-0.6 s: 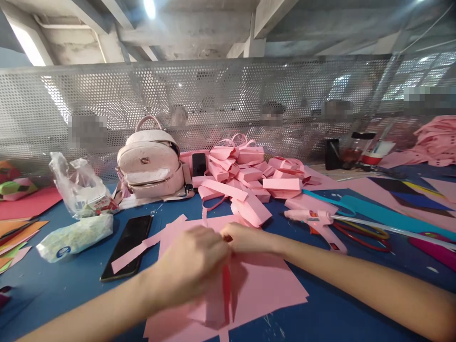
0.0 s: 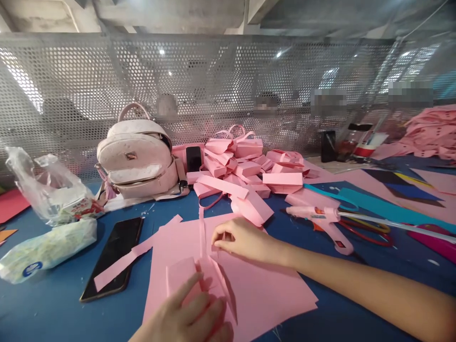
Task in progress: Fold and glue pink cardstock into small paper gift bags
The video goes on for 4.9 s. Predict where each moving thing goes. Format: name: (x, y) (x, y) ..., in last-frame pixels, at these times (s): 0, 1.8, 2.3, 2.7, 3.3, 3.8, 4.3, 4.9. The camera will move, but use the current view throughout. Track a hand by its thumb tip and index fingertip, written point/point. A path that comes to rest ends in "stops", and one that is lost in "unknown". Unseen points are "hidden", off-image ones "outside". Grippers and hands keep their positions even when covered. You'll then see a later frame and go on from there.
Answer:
folded pink paper bag: (199, 290) (215, 281) stops
pink hot glue gun: (322, 219) (322, 219) (327, 222) (261, 235) (232, 238) (230, 234) (232, 231) (234, 222)
left hand: (224, 323)/(226, 320) (234, 312)/(236, 309) (244, 330)/(236, 308) (234, 315)/(235, 309) stops
right hand: (217, 244)/(214, 251) (342, 253)/(354, 255) (324, 234)/(319, 230) (266, 243)/(274, 259) (240, 244)/(236, 240) (240, 240)/(238, 240) (242, 238)/(237, 238) (244, 230)/(238, 228)

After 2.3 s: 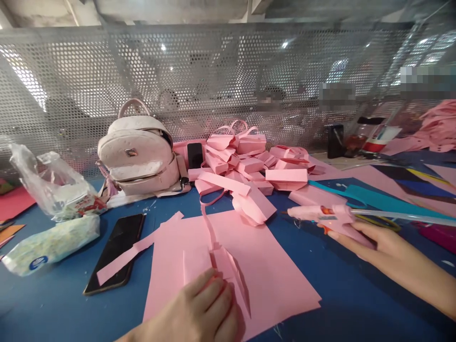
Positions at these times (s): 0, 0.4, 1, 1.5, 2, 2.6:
pink hot glue gun: (332, 219) (262, 232) (232, 235) (231, 231) (233, 228) (234, 219)
left hand: (244, 328)/(236, 305) (234, 313)/(235, 306) stops
right hand: (329, 231)/(324, 228) (267, 240)/(276, 257) (240, 241)/(237, 237) (240, 238)/(239, 237) (242, 235)/(238, 236) (245, 227)/(239, 225)

